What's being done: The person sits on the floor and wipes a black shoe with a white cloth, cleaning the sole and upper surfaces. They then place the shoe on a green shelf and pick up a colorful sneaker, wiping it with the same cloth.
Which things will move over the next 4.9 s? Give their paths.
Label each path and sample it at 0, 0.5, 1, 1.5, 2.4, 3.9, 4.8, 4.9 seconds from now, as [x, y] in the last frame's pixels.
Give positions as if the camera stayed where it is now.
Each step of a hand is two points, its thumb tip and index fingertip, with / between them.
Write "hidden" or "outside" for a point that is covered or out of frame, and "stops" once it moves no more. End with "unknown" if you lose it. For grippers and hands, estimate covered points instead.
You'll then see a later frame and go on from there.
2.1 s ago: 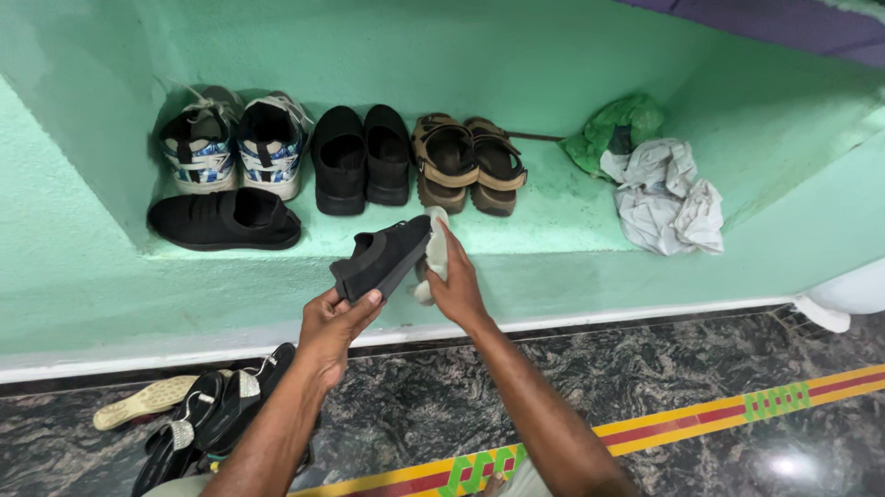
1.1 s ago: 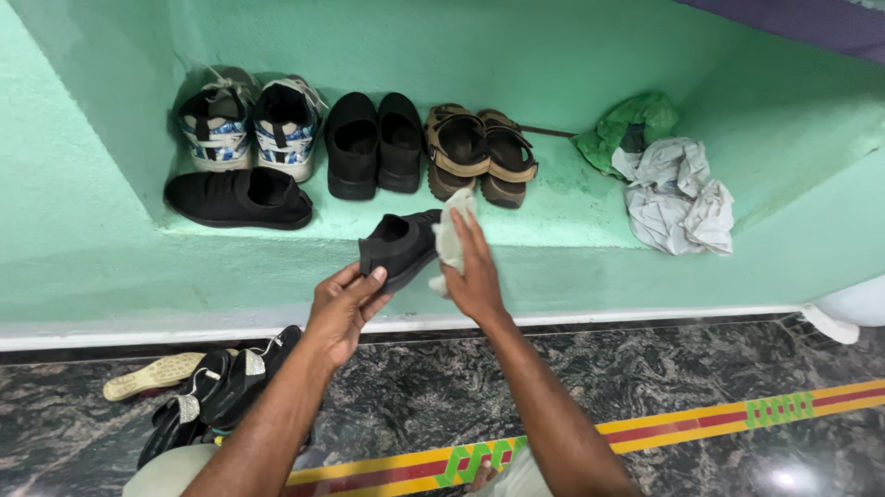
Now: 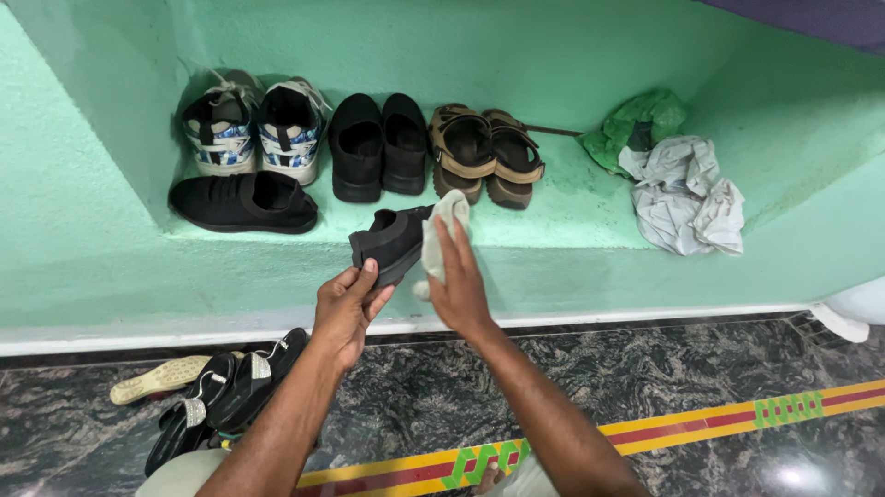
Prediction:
black lace-up shoe: [394, 242] [381, 238] [385, 251] [396, 246] [409, 268] [434, 248] [347, 264] [356, 265]
white wiping cloth: [441, 236] [419, 280] [436, 248] [463, 230] [465, 229] [481, 265] [419, 361] [411, 355]
left hand: [370, 264]/[385, 269] [379, 271]/[375, 271] [382, 284]/[378, 278] [355, 254]/[394, 276] [372, 272]/[385, 306] [406, 308]/[397, 249] [349, 259]/[339, 256] [359, 263]/[343, 263]
right hand: [435, 272]/[438, 216] [427, 305]/[413, 262] [441, 284]/[427, 232] [453, 270]/[459, 222] [471, 257]/[461, 220] [462, 279]/[473, 249] [407, 345]/[385, 310] [413, 357]/[378, 311]

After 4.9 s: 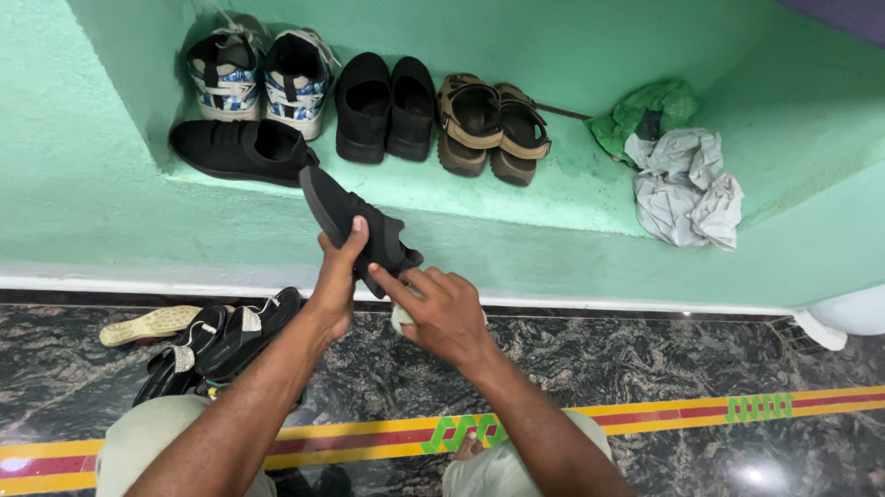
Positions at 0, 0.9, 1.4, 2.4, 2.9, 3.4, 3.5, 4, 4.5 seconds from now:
black lace-up shoe: [354, 226] [363, 237] [353, 255] [440, 313] [379, 316] [399, 285] [406, 274] [394, 267] [419, 272]
white wiping cloth: [402, 318] [445, 291] [472, 261] [493, 245] [424, 292] [436, 259] [444, 250] [442, 255] [484, 236]
left hand: [358, 223]/[341, 225] [330, 224]/[376, 231] [322, 241]/[359, 247] [411, 352]/[422, 289] [391, 310]/[393, 288] [408, 293]/[402, 264] [410, 290]/[402, 261] [405, 294]/[381, 231] [414, 312]/[396, 256]
right hand: [404, 320]/[373, 271] [450, 245]/[447, 242] [502, 223]/[475, 226] [491, 252]/[503, 229] [428, 304]/[437, 269] [436, 255]/[451, 231] [447, 242]/[464, 221] [445, 261]/[459, 228] [482, 233]/[490, 213]

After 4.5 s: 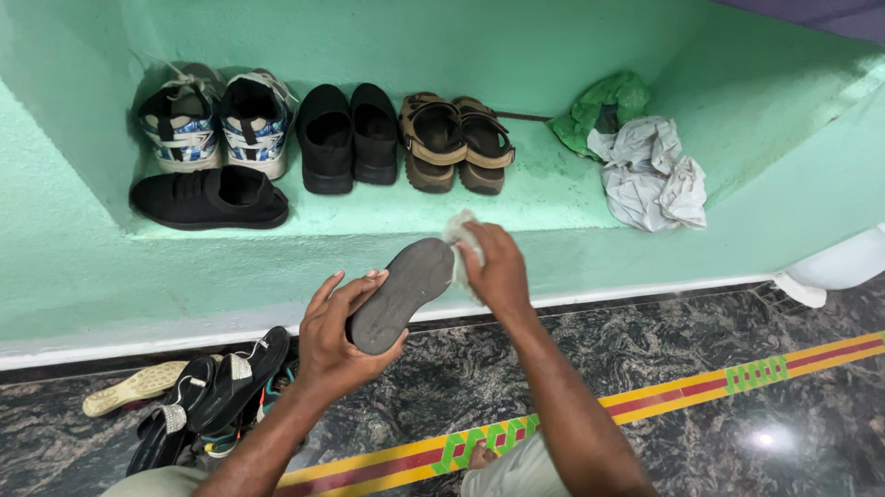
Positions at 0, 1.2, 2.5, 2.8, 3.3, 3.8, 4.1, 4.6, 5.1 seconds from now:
black lace-up shoe: [401, 294] [400, 291] [386, 262] [374, 262] [365, 261] [369, 264] [386, 259] [395, 257] [392, 252]
white wiping cloth: [462, 247] [452, 254] [469, 235] [425, 231] [421, 230] [426, 237] [451, 225] [464, 235] [456, 332]
left hand: [401, 334]/[375, 282] [405, 331]/[380, 302] [385, 305]/[373, 298] [383, 304]/[372, 283] [378, 306]/[366, 280] [382, 310]/[366, 274] [382, 314]/[364, 267] [353, 321]/[376, 257] [362, 311]/[371, 253]
right hand: [459, 244]/[465, 224] [450, 239]/[455, 223] [450, 239]/[474, 218] [422, 266]/[425, 223] [429, 268]/[410, 233] [440, 280]/[421, 238] [464, 264]/[438, 226] [452, 257]/[457, 222] [419, 312]/[432, 308]

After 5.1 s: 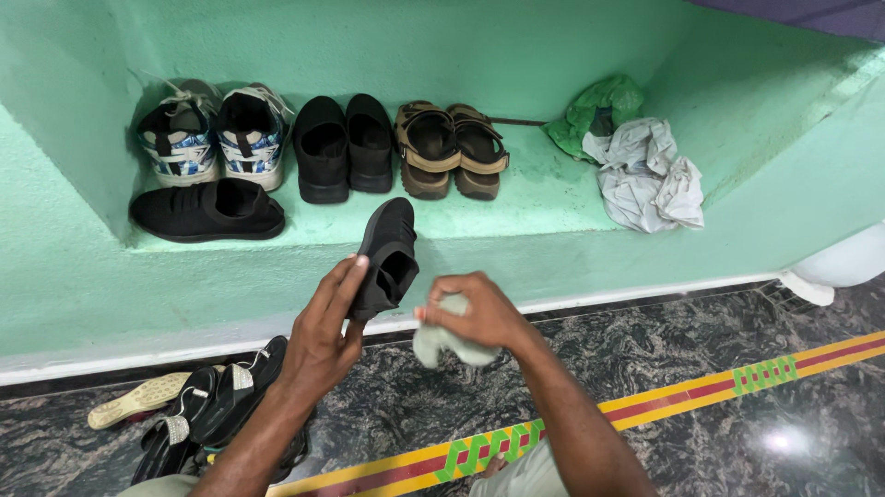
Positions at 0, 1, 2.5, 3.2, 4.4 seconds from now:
black lace-up shoe: [386, 258] [404, 265] [375, 297] [386, 263] [357, 250]
white wiping cloth: [452, 337] [447, 327] [384, 268] [445, 220] [369, 306]
left hand: [358, 318]/[364, 260] [357, 329]/[380, 283] [380, 309]/[364, 284] [370, 289]/[365, 267] [316, 277]/[351, 282]
right hand: [415, 317]/[428, 313] [424, 285]/[420, 278] [377, 277]/[368, 254] [450, 216]/[454, 200] [364, 318]/[360, 286]

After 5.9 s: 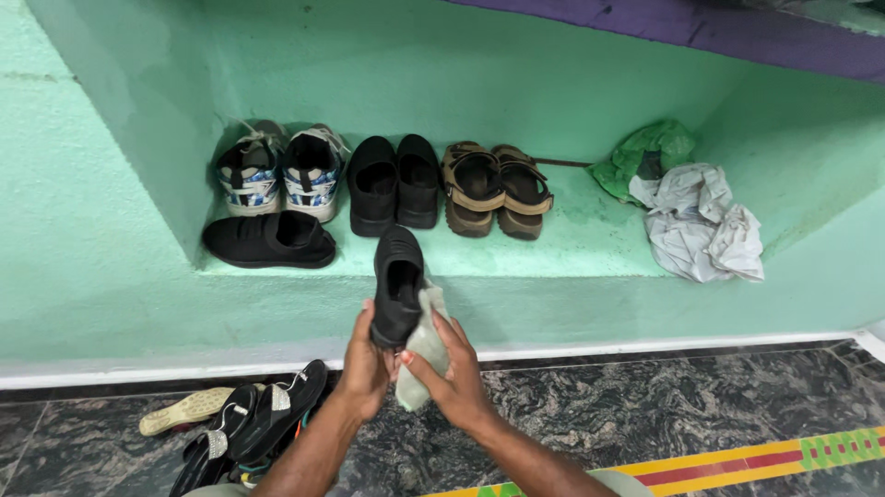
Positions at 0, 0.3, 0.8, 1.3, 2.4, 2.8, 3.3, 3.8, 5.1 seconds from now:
black lace-up shoe: [397, 286] [403, 285] [375, 306] [401, 288] [380, 292] [377, 295] [371, 291] [390, 293] [444, 295]
white wiping cloth: [422, 348] [448, 346] [457, 333] [482, 311] [486, 271] [443, 270] [425, 289] [453, 311] [405, 332]
left hand: [366, 301]/[406, 319] [396, 308]/[404, 297] [420, 333]/[412, 319] [390, 320]/[382, 300] [386, 325]/[343, 308] [395, 326]/[354, 305] [383, 310]/[379, 305] [375, 319]/[382, 314] [424, 351]/[394, 302]
right hand: [406, 354]/[424, 308] [422, 340]/[441, 299] [424, 341]/[443, 294] [455, 305]/[468, 275] [474, 290]/[480, 252] [450, 316]/[434, 270] [435, 335]/[406, 291] [450, 320]/[464, 268] [448, 367]/[399, 330]

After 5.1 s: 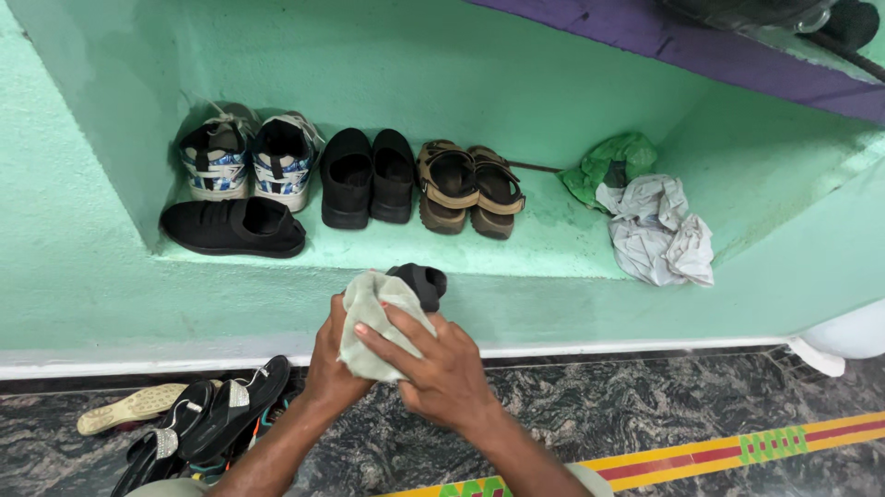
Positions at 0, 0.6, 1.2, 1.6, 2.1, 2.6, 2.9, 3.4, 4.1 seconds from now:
black lace-up shoe: [415, 287] [402, 273] [365, 300] [410, 341] [392, 347] [383, 323] [358, 281] [354, 289] [391, 307]
white wiping cloth: [375, 323] [390, 306] [418, 309] [432, 295] [419, 294] [460, 338] [420, 378] [449, 305] [425, 335]
left hand: [394, 343]/[364, 293] [370, 334]/[358, 294] [361, 332]/[353, 282] [394, 366]/[410, 326] [388, 356]/[407, 319] [360, 350]/[372, 289] [344, 293]/[351, 268] [326, 282]/[354, 270] [373, 299]/[377, 276]
right hand: [417, 359]/[369, 320] [420, 345]/[385, 294] [424, 347]/[421, 300] [438, 312]/[434, 283] [439, 332]/[416, 297] [450, 323]/[441, 283] [404, 345]/[393, 315] [480, 307]/[455, 279] [425, 320]/[430, 303]

